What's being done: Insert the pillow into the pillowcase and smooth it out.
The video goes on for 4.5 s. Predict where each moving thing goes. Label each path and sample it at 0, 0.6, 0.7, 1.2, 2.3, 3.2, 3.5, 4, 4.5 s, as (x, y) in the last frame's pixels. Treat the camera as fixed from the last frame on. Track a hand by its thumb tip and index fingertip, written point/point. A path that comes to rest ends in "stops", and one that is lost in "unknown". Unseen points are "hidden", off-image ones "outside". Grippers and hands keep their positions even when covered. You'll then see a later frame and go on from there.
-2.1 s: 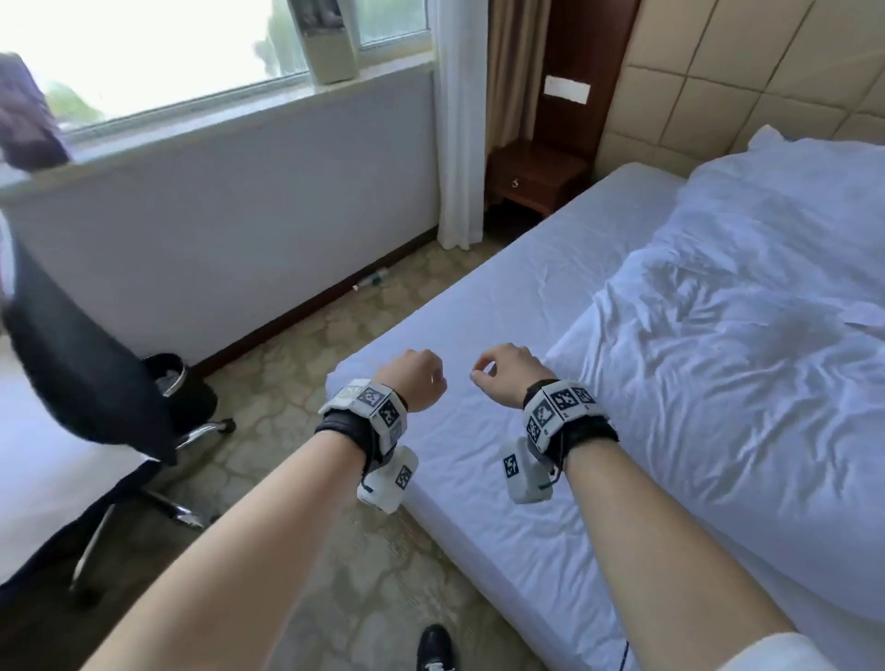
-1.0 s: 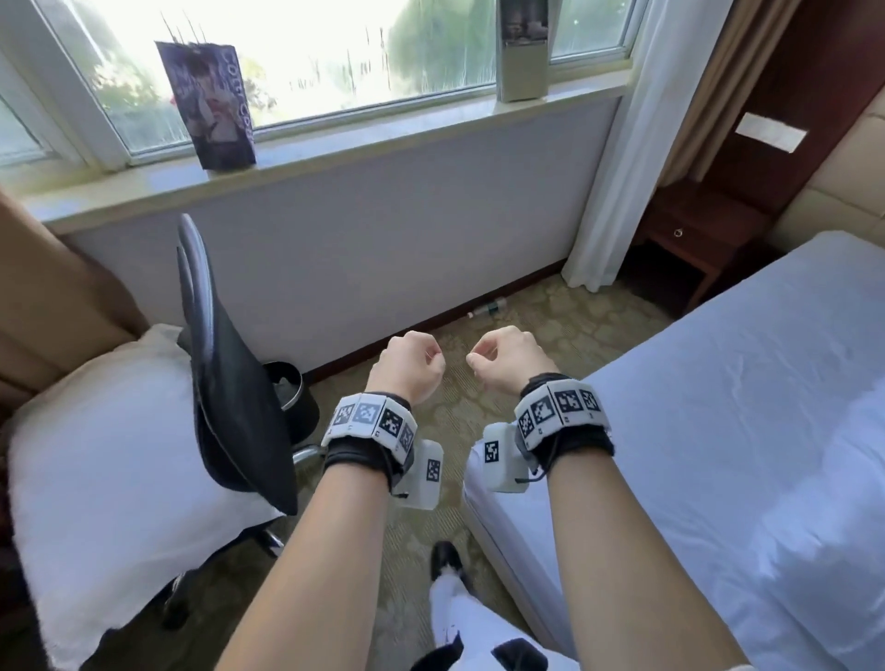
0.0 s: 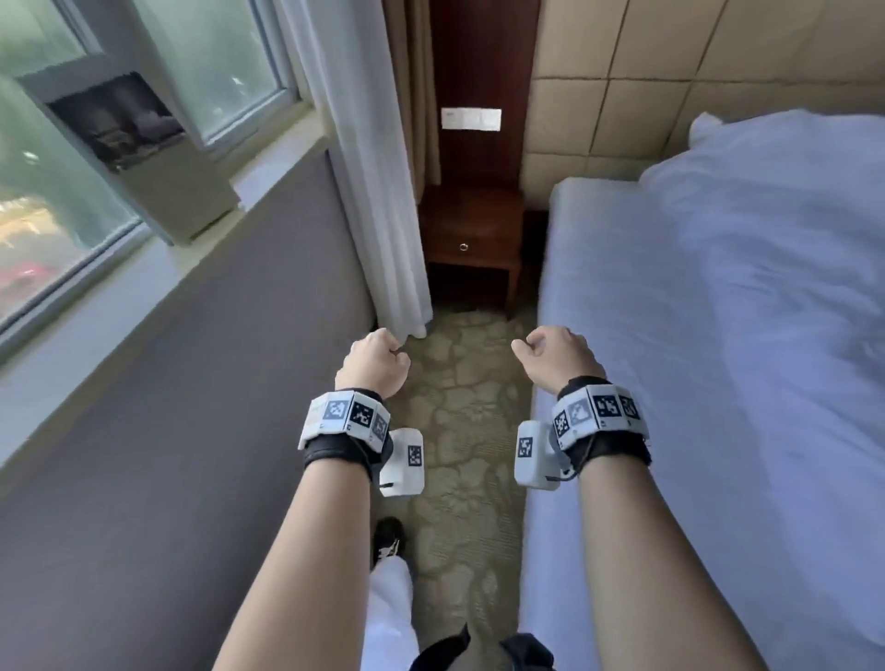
left hand: (398, 357)/(399, 353) (521, 215)/(529, 222) (530, 202)/(537, 211) (546, 109)/(551, 118) (665, 116)/(661, 119) (727, 94)/(726, 97) (760, 97)/(759, 95) (747, 120)/(754, 116) (736, 132)/(730, 124)
right hand: (517, 344)/(523, 348) (571, 246)/(573, 257) (572, 230)/(573, 242) (575, 123)/(572, 132) (694, 123)/(700, 129) (794, 104)/(797, 110) (812, 102)/(818, 105) (777, 113)/(790, 106) (763, 136)/(766, 117)

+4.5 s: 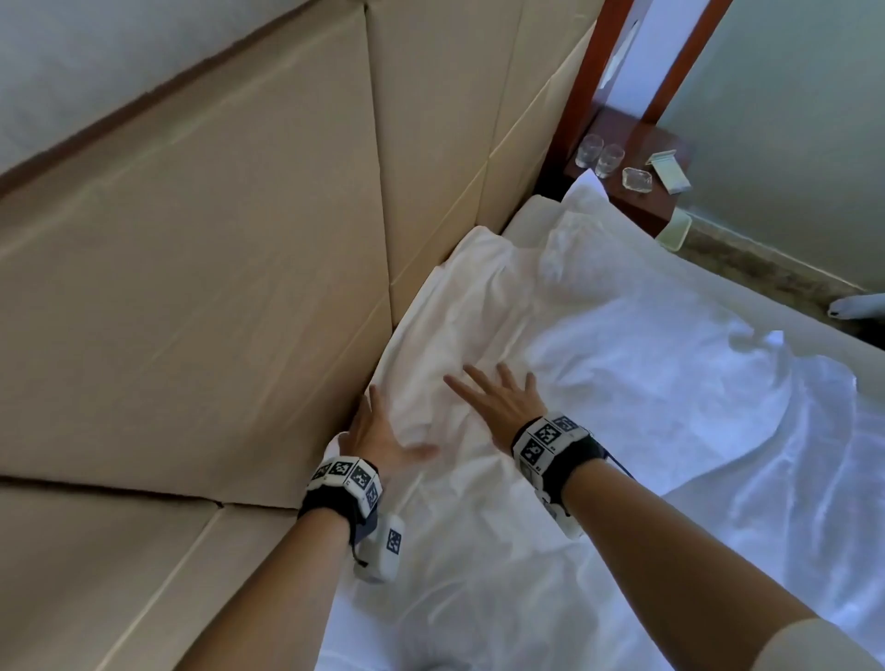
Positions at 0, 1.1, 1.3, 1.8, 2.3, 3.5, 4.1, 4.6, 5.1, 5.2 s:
white duvet: (636, 443) (625, 407) (622, 401) (636, 419) (629, 426) outside outside outside outside outside
left hand: (442, 448)/(370, 385) (410, 505)/(373, 474) (396, 527)/(352, 502) (391, 519)/(347, 499) (417, 479)/(404, 464) outside outside outside outside outside
right hand: (503, 427)/(449, 371) (572, 476)/(568, 458) (562, 470)/(560, 458) (544, 453)/(539, 460) (544, 477)/(536, 481) outside outside outside outside outside

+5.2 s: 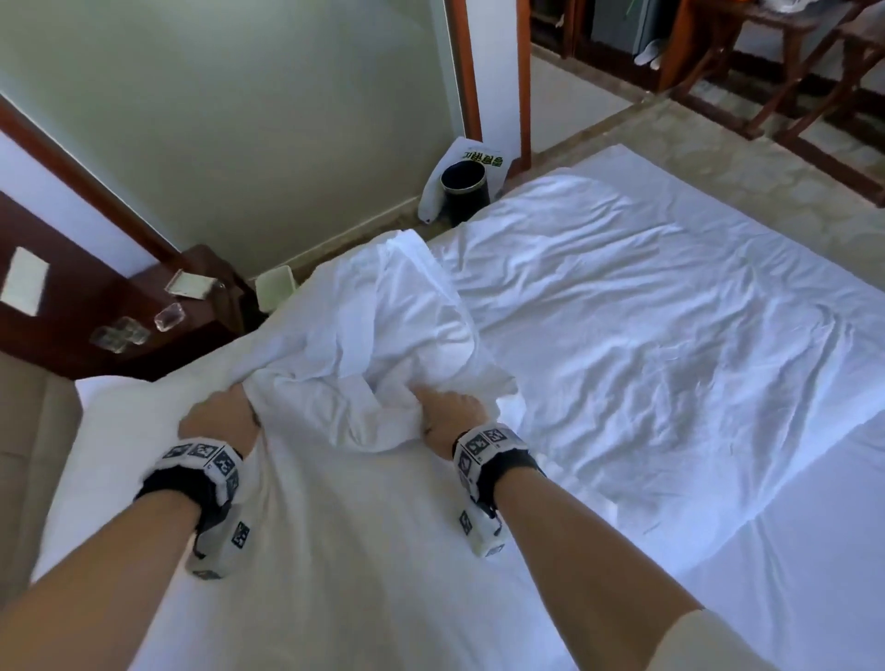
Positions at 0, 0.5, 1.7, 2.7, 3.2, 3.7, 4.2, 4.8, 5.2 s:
white duvet: (470, 387) (479, 396) (424, 410) (373, 464) (445, 451) (509, 408) (597, 354) (577, 356) (529, 394)
left hand: (252, 410)/(244, 410) (399, 426)/(363, 358) (402, 536)/(363, 462) (307, 627)/(291, 551) (446, 645)/(403, 531) (640, 514)/(600, 428) (750, 487)/(705, 421) (699, 468)/(676, 458) (519, 473)/(468, 414)
right hand: (432, 421)/(411, 385) (491, 501)/(531, 436) (433, 491)/(407, 444) (364, 588)/(381, 502) (460, 661)/(448, 534) (689, 466)/(682, 430) (806, 412)/(822, 378) (791, 367)/(829, 361) (786, 320)/(795, 304)

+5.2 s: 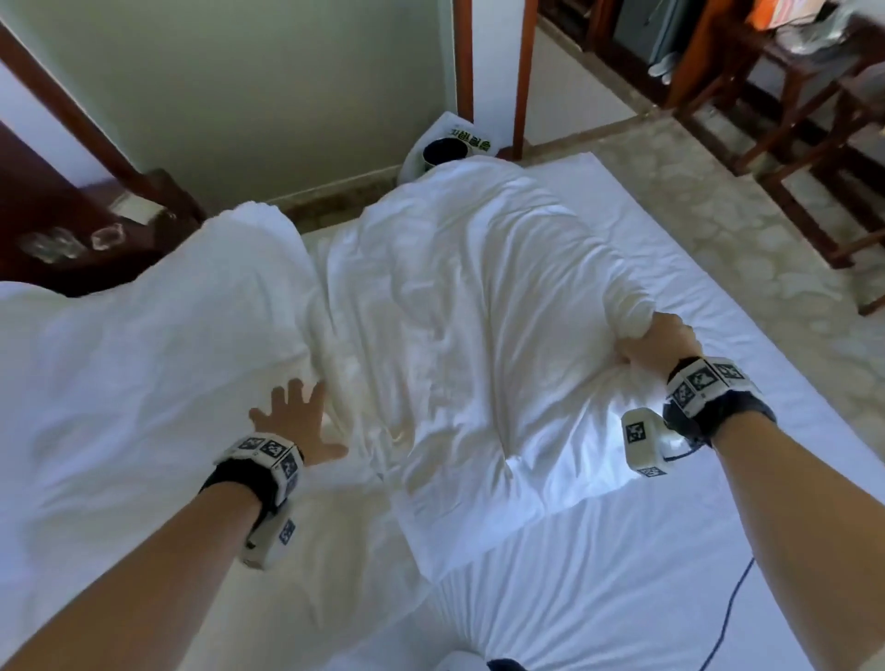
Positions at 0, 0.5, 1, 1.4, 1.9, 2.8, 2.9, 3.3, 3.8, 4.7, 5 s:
white duvet: (373, 374) (212, 413) outside outside outside (212, 425) (194, 417) (84, 442) (33, 483) (93, 433) (114, 428)
left hand: (353, 445)/(324, 383) (316, 486)/(309, 425) outside outside outside (243, 300)/(229, 333) (226, 281)/(177, 299) outside outside (34, 445)/outside (78, 445)/(31, 375)
right hand: (624, 350)/(641, 337) (357, 323)/(361, 304) outside outside outside (163, 593)/(151, 597) (153, 590)/(146, 593) outside (22, 549)/outside (114, 416)/(66, 321) (136, 421)/(99, 342)

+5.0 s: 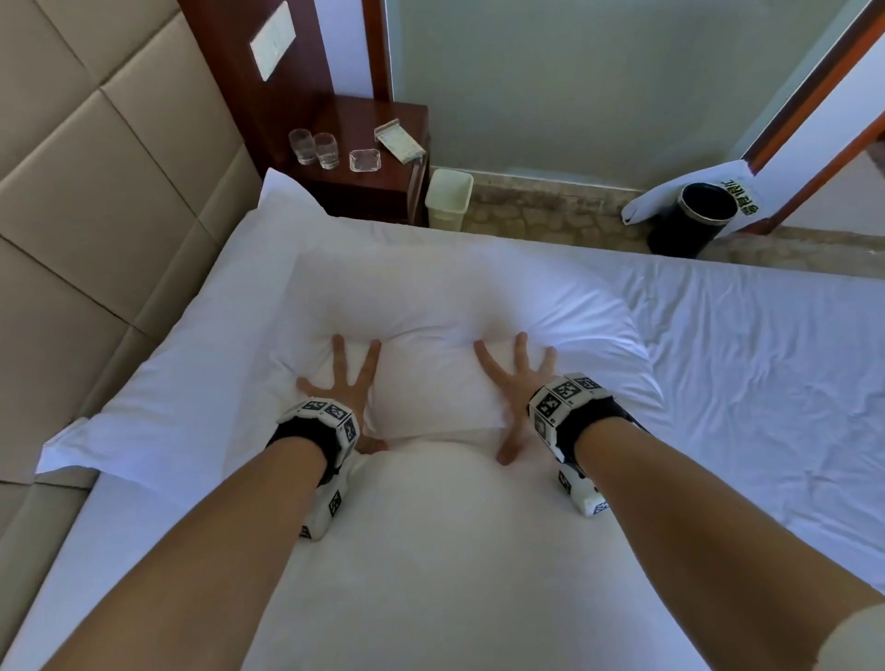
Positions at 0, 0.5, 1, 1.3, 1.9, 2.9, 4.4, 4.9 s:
white duvet: (449, 450) (435, 440) (435, 473) (454, 553) (482, 599) (501, 538) (465, 649) (477, 509)
left hand: (401, 449)/(375, 341) (394, 440)/(378, 353) (379, 462)/(363, 377) (384, 526)/(367, 438) outside/(418, 604) outside/(433, 587) outside outside
right hand: (503, 469)/(476, 344) (471, 458)/(454, 354) (484, 484)/(464, 380) (529, 610)/(517, 471) outside/(546, 602) outside/(534, 600) outside outside

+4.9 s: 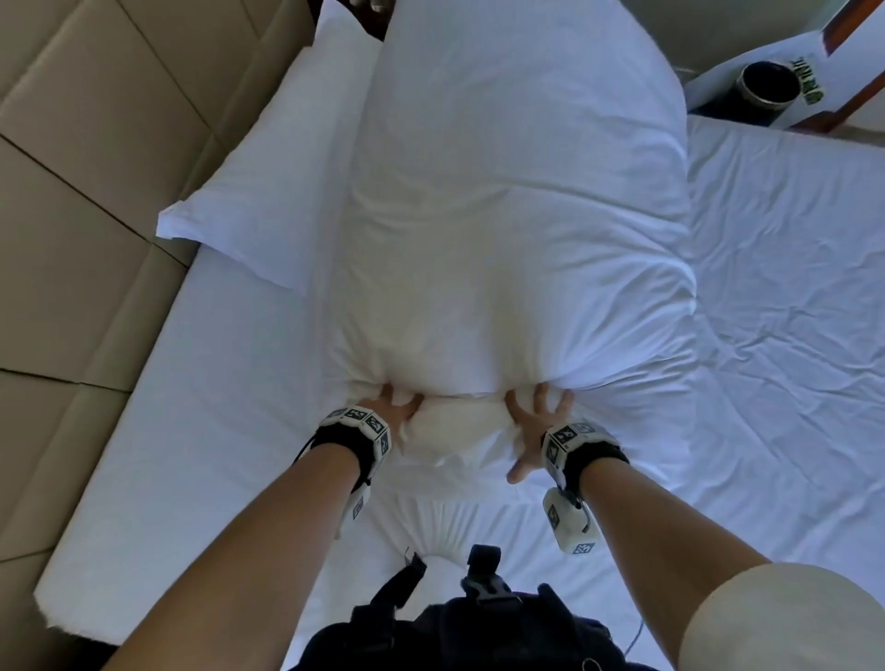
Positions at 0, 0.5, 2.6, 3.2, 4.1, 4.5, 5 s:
white duvet: (505, 242) (516, 245) (464, 319) (321, 436) outside outside (107, 586)
left hand: (407, 442)/(421, 393) (392, 458)/(413, 408) (354, 446)/(354, 445) (188, 571)/(191, 566) outside outside outside
right hand: (509, 485)/(506, 394) (507, 479)/(510, 394) (426, 440)/(396, 385) (275, 578)/(267, 550) outside outside outside

